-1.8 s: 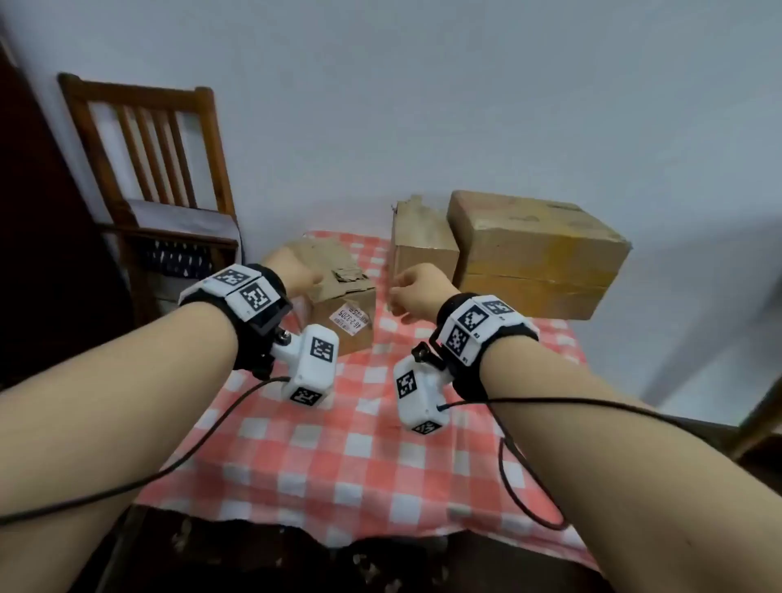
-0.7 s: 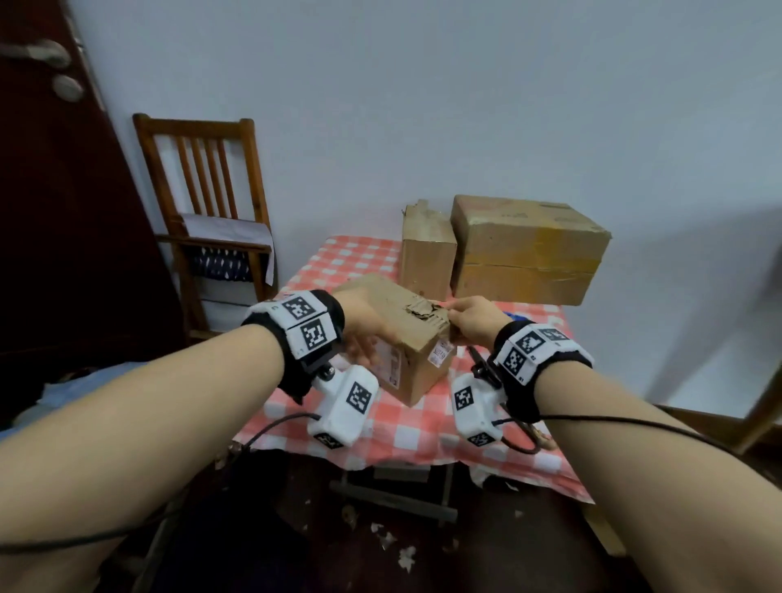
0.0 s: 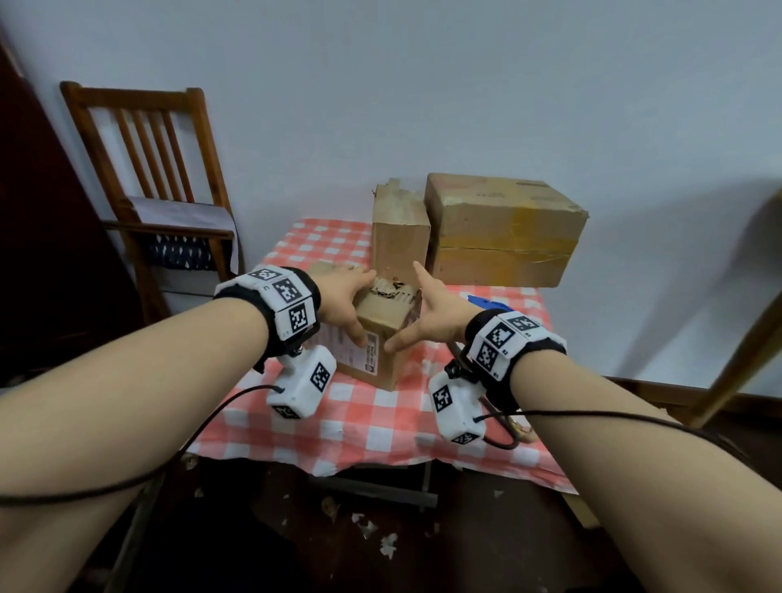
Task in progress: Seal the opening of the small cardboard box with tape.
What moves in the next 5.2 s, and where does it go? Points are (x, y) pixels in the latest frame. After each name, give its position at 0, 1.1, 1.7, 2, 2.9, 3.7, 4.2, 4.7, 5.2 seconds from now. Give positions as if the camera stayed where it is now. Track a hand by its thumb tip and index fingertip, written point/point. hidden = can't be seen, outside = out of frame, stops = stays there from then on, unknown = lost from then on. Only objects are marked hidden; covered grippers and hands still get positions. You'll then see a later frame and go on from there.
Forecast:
small cardboard box with white label: (369, 325) (356, 324) (356, 325) (355, 326) (388, 340) stops
blue tape dispenser: (489, 304) (489, 304) (489, 304) (489, 304) (490, 336) (508, 298) (502, 282) (490, 281) (513, 286)
left hand: (370, 342)/(371, 281) (379, 354)/(382, 274) (370, 352)/(373, 270) (372, 351)/(375, 271) (392, 298)/(391, 246) (433, 260)/(452, 260) (462, 256)/(454, 276) (426, 268)/(423, 262) (410, 231)/(402, 238)
right hand: (386, 348)/(417, 262) (370, 329)/(380, 279) (374, 329)/(376, 289) (374, 327)/(377, 292) (483, 302)/(482, 289) (515, 294)/(527, 306) (509, 251)/(510, 287) (493, 256)/(502, 290) (504, 251)/(526, 289)

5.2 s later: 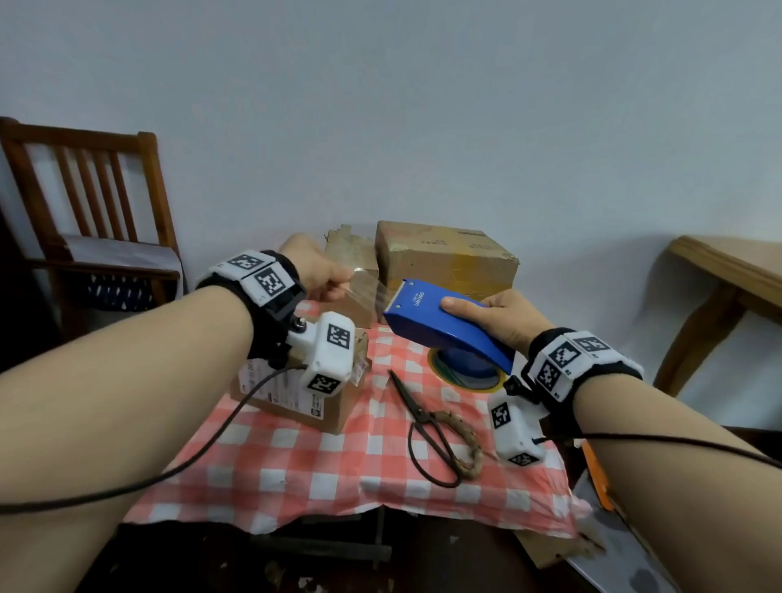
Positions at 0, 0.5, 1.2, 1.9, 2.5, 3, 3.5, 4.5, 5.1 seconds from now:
blue tape dispenser: (447, 328) (465, 361) (463, 365) stops
strip of clear tape: (367, 291) (389, 295) (420, 289) (380, 304) (334, 317) (331, 325) (332, 329) stops
left hand: (353, 277)/(346, 284) (384, 256)/(377, 267) (417, 266)/(415, 277) (348, 284)/(346, 289) (296, 310)/(289, 311) (301, 311)/(280, 311) (302, 317)/(279, 317) (302, 320)/(284, 322) (299, 323)/(269, 312)
right hand: (438, 296)/(460, 330) (452, 333)/(488, 358) (470, 386)/(474, 383) (410, 340)/(416, 341) (370, 336)/(378, 340) (364, 337)/(380, 343) (364, 342)/(378, 346) (366, 343)/(380, 347) (364, 342)/(379, 355)

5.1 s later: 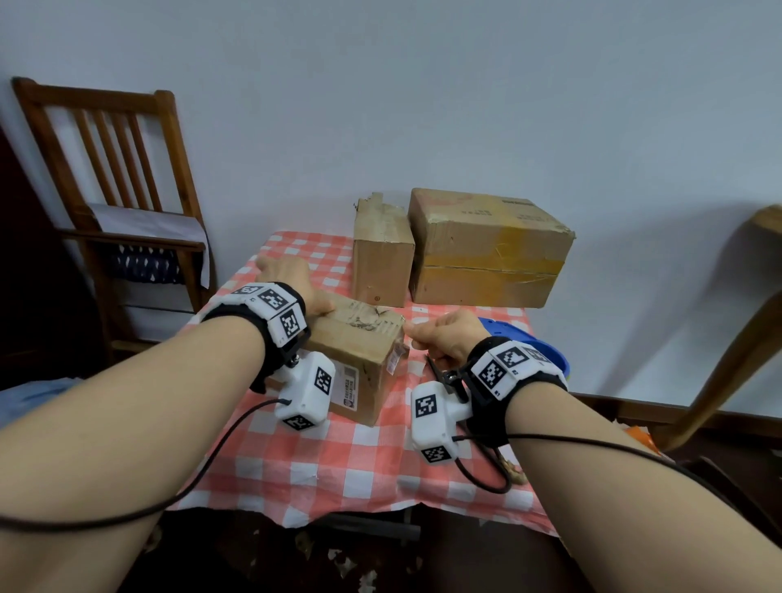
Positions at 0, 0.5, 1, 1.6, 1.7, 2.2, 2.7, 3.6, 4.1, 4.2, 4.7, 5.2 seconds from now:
small cardboard box with white label: (351, 352) (348, 358) (349, 363) (346, 373) (349, 372) (344, 372) (344, 368) (328, 364) (325, 365) (322, 365) (318, 363) (326, 362)
strip of clear tape: (369, 317) (380, 324) (386, 323) hidden hidden hidden hidden hidden hidden hidden hidden hidden
left hand: (330, 303)/(296, 290) (371, 312)/(357, 287) (373, 314)/(357, 288) (375, 314)/(361, 284) (374, 315)/(363, 286) (373, 313)/(364, 286) (370, 315)/(357, 291) (350, 318)/(358, 290) (344, 304)/(338, 283) (328, 298)/(323, 279) (323, 302)/(319, 278) (320, 305)/(320, 278)
right hand: (402, 327)/(418, 343) (401, 330)/(402, 349) (434, 338)/(425, 329) (357, 327)/(394, 314) (364, 324)/(399, 316) (364, 328)/(385, 337) (368, 318)/(391, 304) (370, 320)/(381, 314) (361, 327)/(377, 337) (335, 340)/(352, 308) (329, 374)/(327, 311) (352, 390)/(356, 305)

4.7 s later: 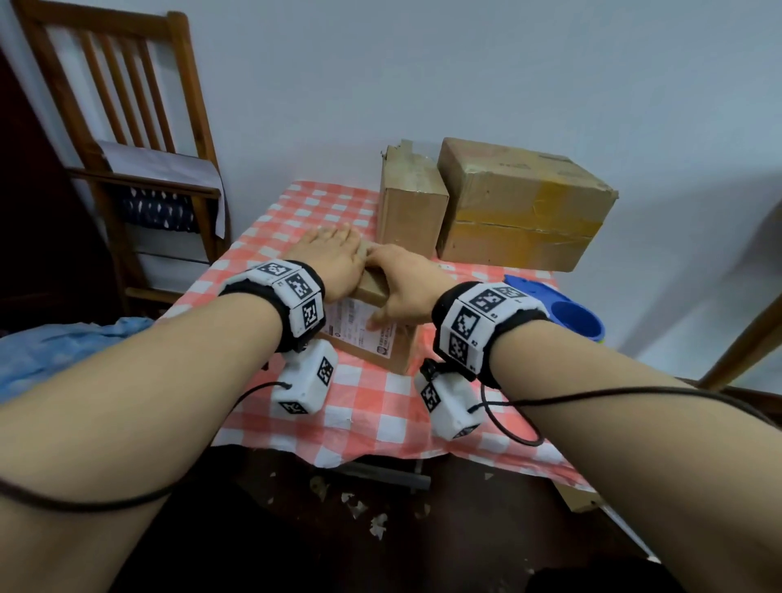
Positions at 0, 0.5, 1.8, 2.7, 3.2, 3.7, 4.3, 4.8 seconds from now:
small cardboard box with white label: (359, 308) (367, 307) (410, 296) (382, 301) stops
blue tape dispenser: (555, 308) (555, 308) (547, 314) (530, 272) (523, 302) (502, 297) (491, 295) (485, 306)
left hand: (357, 250)/(352, 225) (354, 253)/(352, 225) (450, 291)/(402, 219) (455, 242)/(455, 241) (393, 193)/(384, 204) (372, 199)/(372, 217) (372, 210)/(364, 210) (382, 233)/(383, 222)
right hand: (365, 322)/(361, 259) (389, 339)/(394, 253) (537, 326)/(551, 332) (532, 233)/(523, 272) (514, 269)/(514, 299) (492, 261)/(499, 286) (489, 275)/(491, 289) (484, 295)/(478, 311)

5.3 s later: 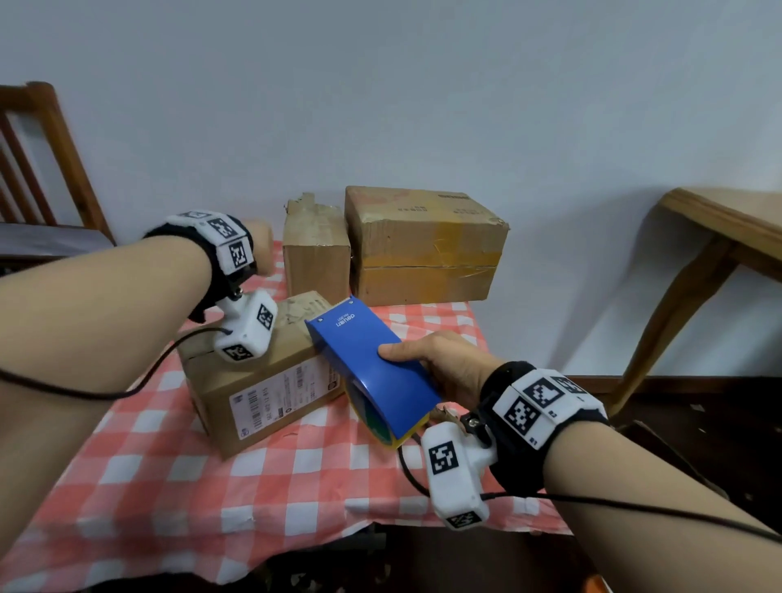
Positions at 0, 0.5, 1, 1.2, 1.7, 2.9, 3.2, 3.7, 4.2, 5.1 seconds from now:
small cardboard box with white label: (269, 374) (278, 376) (289, 370) (288, 371) (287, 372) (290, 371) (287, 371) (293, 369) stops
blue tape dispenser: (373, 369) (365, 378) (363, 395) (368, 405) (370, 392) (351, 399) (409, 414) (431, 348) (433, 391) (433, 391)
left hand: (268, 281)/(267, 275) (271, 354)/(292, 333) (288, 383)/(288, 321) (290, 388)/(288, 324) (285, 383)/(287, 326) (286, 390)/(287, 333) (290, 383)/(283, 327) (338, 360)/(298, 331) (326, 379)/(300, 295) (310, 381)/(284, 318)
right hand: (378, 356)/(383, 367) (368, 355)/(372, 371) (367, 358)/(379, 383) (373, 366)/(390, 392) (360, 345)/(377, 358) (315, 363)/(358, 360) (374, 363)/(411, 363) (431, 351)/(435, 339) (351, 341)/(346, 286) (304, 308)/(302, 309)

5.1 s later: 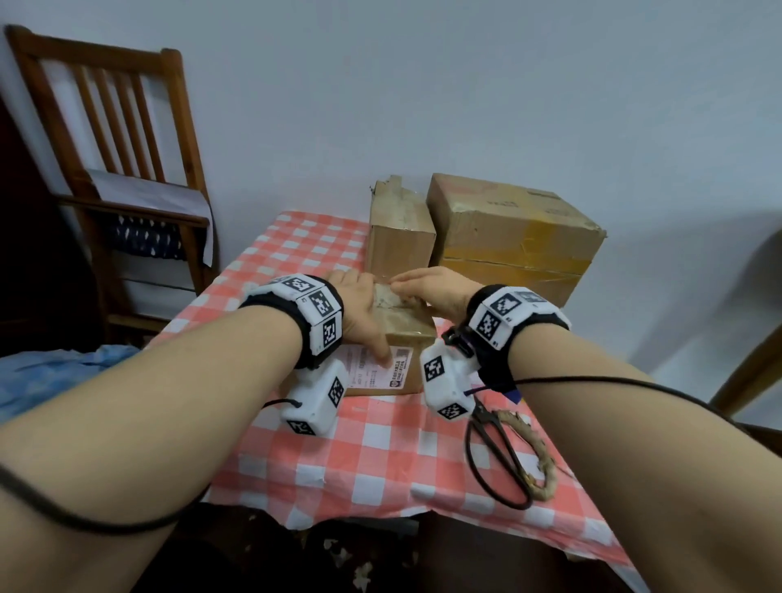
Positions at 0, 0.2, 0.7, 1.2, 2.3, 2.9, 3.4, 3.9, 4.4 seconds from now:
left hand: (390, 361)/(368, 296) (389, 359)/(368, 293) (390, 362)/(370, 292) (391, 361)/(371, 291) (391, 364)/(372, 293) (393, 363)/(370, 296) (398, 289)/(401, 284) (390, 292)/(394, 289) (380, 379)/(395, 280)
right hand: (391, 289)/(387, 290) (372, 282)/(383, 296) (392, 284)/(398, 292) (409, 285)/(405, 293) (398, 342)/(392, 319) (411, 301)/(412, 285) (390, 293)/(397, 295) (440, 329)/(414, 303) (410, 307)/(412, 329)

